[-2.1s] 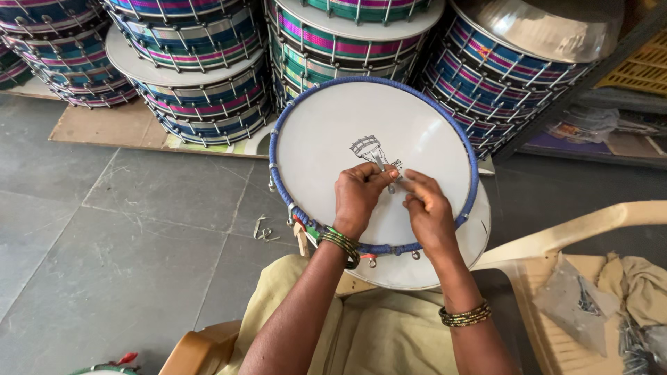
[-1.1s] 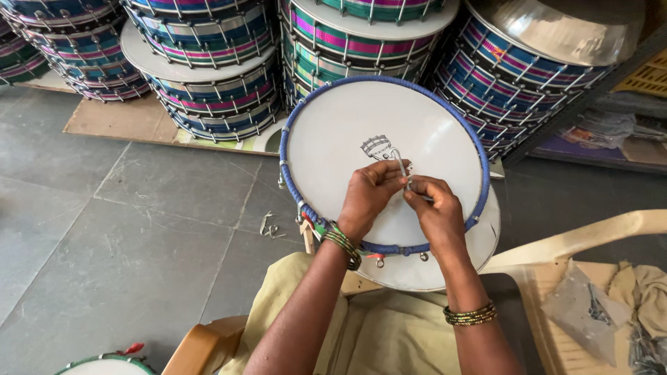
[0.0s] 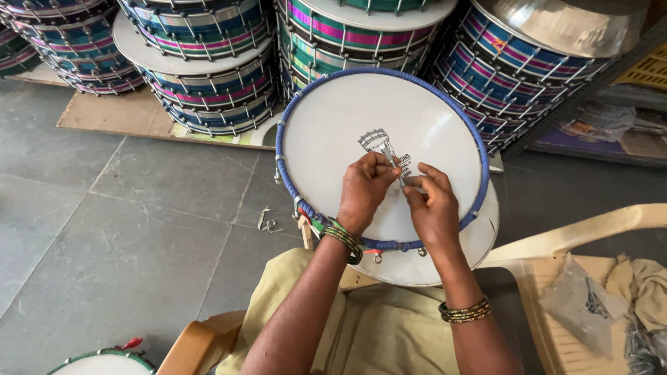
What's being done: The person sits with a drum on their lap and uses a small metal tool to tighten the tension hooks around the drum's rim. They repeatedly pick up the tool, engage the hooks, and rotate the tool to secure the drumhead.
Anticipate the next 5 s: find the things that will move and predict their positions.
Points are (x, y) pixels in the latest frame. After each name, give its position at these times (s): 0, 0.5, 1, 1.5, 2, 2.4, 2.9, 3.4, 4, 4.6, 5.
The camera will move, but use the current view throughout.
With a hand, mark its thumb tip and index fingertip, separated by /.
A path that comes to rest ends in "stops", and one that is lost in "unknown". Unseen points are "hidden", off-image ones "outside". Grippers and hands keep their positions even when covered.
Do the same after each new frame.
metal tension hook bolt: (396, 170) (394, 171) (411, 178) (416, 240) (389, 254) (398, 262) (436, 274) (432, 275) (406, 253) (388, 249) (389, 244)
left hand: (398, 172)/(394, 172) (399, 166)/(389, 165) (415, 188)/(407, 180) (378, 246)/(382, 234) (373, 247)/(382, 229) (373, 252)/(379, 227) (378, 254)/(387, 265) (383, 252)/(386, 262) (372, 268)/(351, 276) (375, 225)/(366, 222) (388, 251)/(390, 234)
right hand: (408, 190)/(408, 183) (399, 197)/(409, 187) (417, 183)/(418, 178) (424, 247)/(424, 236) (394, 261)/(398, 254) (410, 267)/(409, 260) (445, 278)/(442, 270) (441, 279)/(439, 270) (412, 260)/(411, 250) (392, 255)/(391, 248) (393, 255)/(388, 249)

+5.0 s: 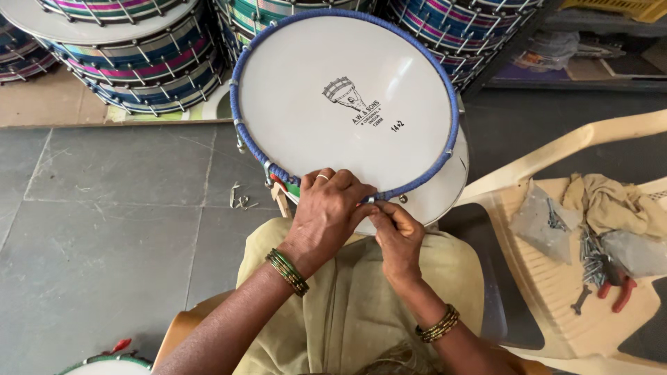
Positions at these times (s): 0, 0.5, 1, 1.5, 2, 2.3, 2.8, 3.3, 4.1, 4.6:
metal tension hook bolt: (370, 202) (372, 205) (360, 214) (363, 219) (365, 221) stops
right hand: (375, 212)/(370, 208) (366, 243)/(363, 233) (364, 231)/(361, 229) (358, 231)/(352, 222) (360, 224)/(339, 221) (366, 223)/(346, 220) (360, 228)/(352, 230) (361, 230)/(367, 231) (361, 236)/(351, 232) (364, 233)/(345, 228)

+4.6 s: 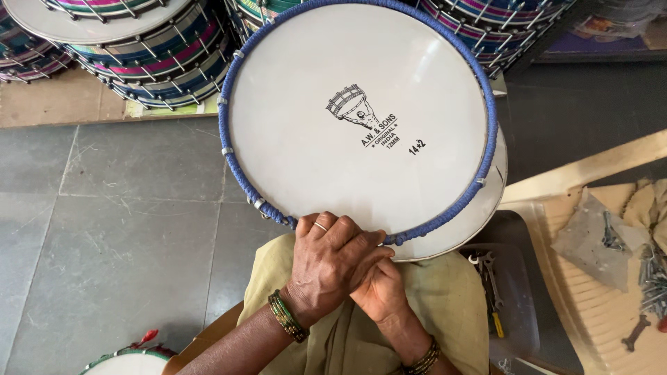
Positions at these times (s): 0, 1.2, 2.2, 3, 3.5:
blue-rimmed drum with white head: (357, 123) (350, 128) (298, 137) (307, 142) (350, 143)
metal tension hook bolt: (380, 244) (383, 244) hidden hidden (375, 229)
left hand: (387, 257)/(381, 233) (385, 258)/(382, 234) (376, 253)/(395, 229) (375, 255)/(396, 234) (336, 213)/(346, 198)
right hand: (378, 252)/(357, 245) (378, 245)/(355, 236) (389, 236)/(370, 221) (381, 236)/(358, 221) (411, 247)/(390, 252)

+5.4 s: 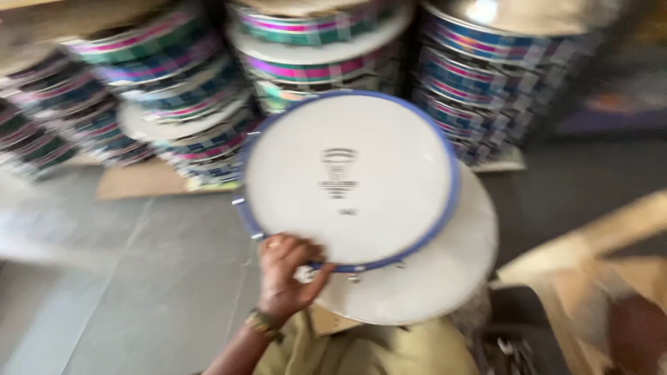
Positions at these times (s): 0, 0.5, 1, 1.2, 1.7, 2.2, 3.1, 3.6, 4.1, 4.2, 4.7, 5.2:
blue-rimmed drum with white head: (347, 182) (307, 180) (324, 197) stops
metal tension hook bolt: hidden hidden hidden (385, 275) (324, 261) (309, 252) (294, 247) (339, 210) (351, 204) (352, 202) (355, 205) (351, 209)
left hand: (331, 266)/(320, 259) (321, 259)/(311, 249) (362, 296)/(364, 255) (360, 298)/(364, 275) (320, 262)/(321, 265) (305, 254)/(302, 260) (297, 251)/(292, 255) (341, 202)/(327, 212) (351, 203)/(354, 198) stops

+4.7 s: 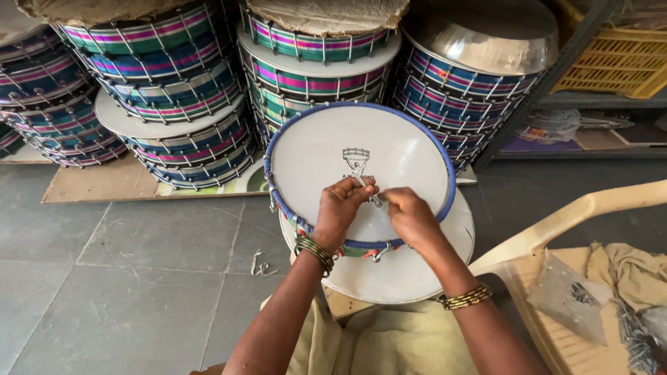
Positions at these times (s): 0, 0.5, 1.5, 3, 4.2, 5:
blue-rimmed drum with white head: (360, 177) (360, 177) (360, 177) (350, 165) stops
metal tension hook bolt: (369, 191) (368, 193) (365, 192) (349, 244) (343, 230) (365, 243)
left hand: (371, 188)/(373, 187) (370, 187)/(371, 187) (371, 189)/(370, 187) (326, 229)/(335, 218) (344, 235)/(348, 225) (360, 240)/(360, 229)
right hand: (396, 202)/(384, 195) (372, 205)/(381, 200) (380, 203)/(379, 206) (355, 249)/(354, 243) (350, 281)/(349, 281) (362, 270)/(360, 262)

